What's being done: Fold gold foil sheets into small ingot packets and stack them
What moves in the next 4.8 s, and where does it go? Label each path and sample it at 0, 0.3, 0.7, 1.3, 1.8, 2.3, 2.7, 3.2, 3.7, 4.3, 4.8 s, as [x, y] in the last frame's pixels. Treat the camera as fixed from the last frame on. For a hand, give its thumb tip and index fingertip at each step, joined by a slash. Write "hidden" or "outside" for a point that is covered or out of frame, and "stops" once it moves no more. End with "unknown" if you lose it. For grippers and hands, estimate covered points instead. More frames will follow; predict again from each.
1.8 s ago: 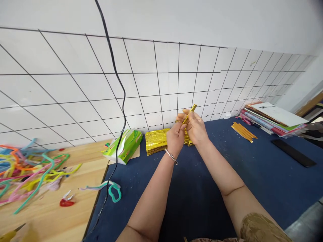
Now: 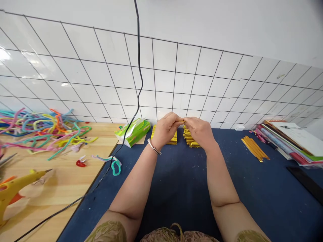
folded gold foil sheet: [183, 121] [180, 121] [175, 120] [170, 121] [163, 121] [161, 125] [163, 125] [171, 118] [188, 123] [198, 120] [194, 122]
left hand: [182, 122]/[181, 124] [176, 120]/[176, 122] [170, 117]/[171, 118] [165, 111]/[168, 115] [154, 107]/[157, 109] [154, 109]/[155, 112] [154, 108]/[158, 110] [175, 115]/[177, 114] [189, 124]/[190, 131] [190, 124]/[191, 128] [183, 124]/[185, 123]
right hand: [185, 123]/[182, 123] [182, 123]/[180, 124] [179, 124]/[180, 126] [172, 129]/[174, 127] [168, 131]/[173, 133] [166, 134]/[172, 138] [168, 134]/[174, 140] [175, 136]/[179, 139] [191, 123]/[188, 124] [209, 114]/[206, 118] [206, 123]/[205, 127]

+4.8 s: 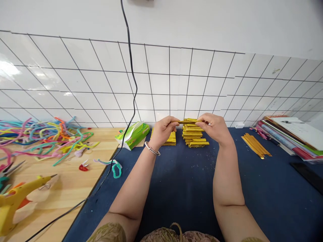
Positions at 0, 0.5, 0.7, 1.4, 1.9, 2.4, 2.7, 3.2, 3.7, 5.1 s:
folded gold foil sheet: [187, 122] [180, 123] [181, 126] [179, 127] [178, 130] [180, 130] [180, 130] [183, 128] [185, 129] [180, 128]
left hand: [177, 124]/[179, 123] [177, 125]/[179, 126] [177, 128]/[178, 128] [176, 128]/[177, 129] [177, 131]/[177, 134] [178, 131]/[175, 134] [177, 133]/[175, 135] [179, 131]/[179, 132] [182, 131]/[180, 132] [179, 130]/[176, 132]
right hand: [198, 122]/[198, 126] [184, 124]/[186, 128] [183, 128]/[188, 133] [182, 128]/[184, 131] [180, 132]/[185, 136] [183, 131]/[189, 134] [183, 131]/[187, 134] [188, 129]/[192, 133] [190, 127]/[192, 131] [184, 129]/[186, 131]

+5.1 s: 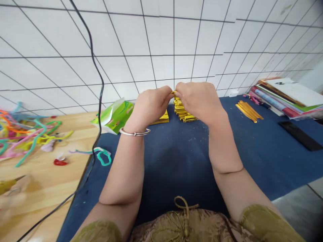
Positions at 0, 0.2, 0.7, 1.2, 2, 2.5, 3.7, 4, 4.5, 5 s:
folded gold foil sheet: [174, 93] [167, 91] [168, 93] [175, 93] [177, 96] [174, 97] [168, 86] [168, 106] [169, 147] [171, 144]
left hand: [172, 95]/[169, 100] [166, 93]/[164, 98] [165, 93]/[163, 98] [171, 96]/[168, 99] [175, 100]/[172, 102] [172, 102]/[169, 104] [155, 87]/[158, 95] [157, 111]/[159, 115] [161, 147]/[162, 149] [163, 145]/[164, 146]
right hand: [179, 92]/[182, 96] [173, 92]/[176, 95] [171, 95]/[175, 97] [177, 97]/[182, 99] [179, 101]/[185, 105] [177, 102]/[182, 106] unknown

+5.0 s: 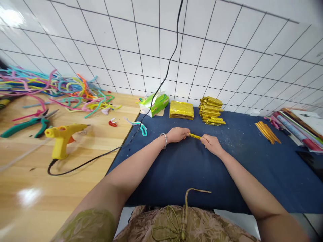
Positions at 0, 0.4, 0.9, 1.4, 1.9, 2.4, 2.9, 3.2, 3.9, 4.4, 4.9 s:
right hand: [201, 139]/[203, 144] [201, 136]/[203, 139] [201, 136]/[203, 139] [201, 136]/[202, 140] [203, 135]/[203, 139] [203, 135]/[203, 139] [203, 136]/[203, 139] [203, 136]/[202, 139] [204, 137]/[203, 139] [205, 137]/[203, 139] [194, 136]/[193, 135]

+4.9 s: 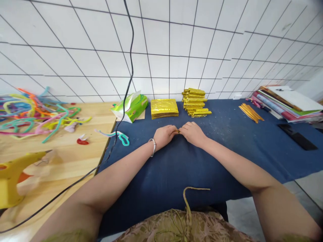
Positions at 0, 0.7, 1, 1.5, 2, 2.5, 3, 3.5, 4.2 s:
folded gold foil sheet: [179, 131] [176, 130] [177, 125] [176, 123] [178, 123] [177, 123] [178, 123] stops
left hand: [177, 132]/[177, 132] [173, 129]/[171, 131] [170, 126]/[171, 128] [171, 125]/[171, 127] [172, 125]/[172, 127] [171, 124]/[172, 125] [172, 123]/[173, 122] stops
right hand: [181, 133]/[181, 132] [180, 131]/[181, 131] [182, 127]/[183, 128] [183, 125]/[183, 125] [183, 125]/[184, 125] [183, 125]/[183, 125] [186, 124]/[183, 123] stops

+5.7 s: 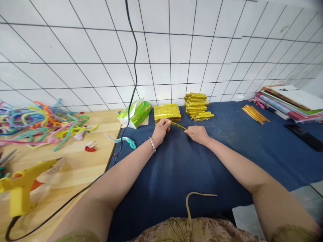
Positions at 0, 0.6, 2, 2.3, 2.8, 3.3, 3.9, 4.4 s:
right hand: [186, 132]/[190, 133] [185, 137]/[191, 138] [182, 127]/[179, 124] [182, 131]/[177, 124] [184, 128]/[179, 121] stops

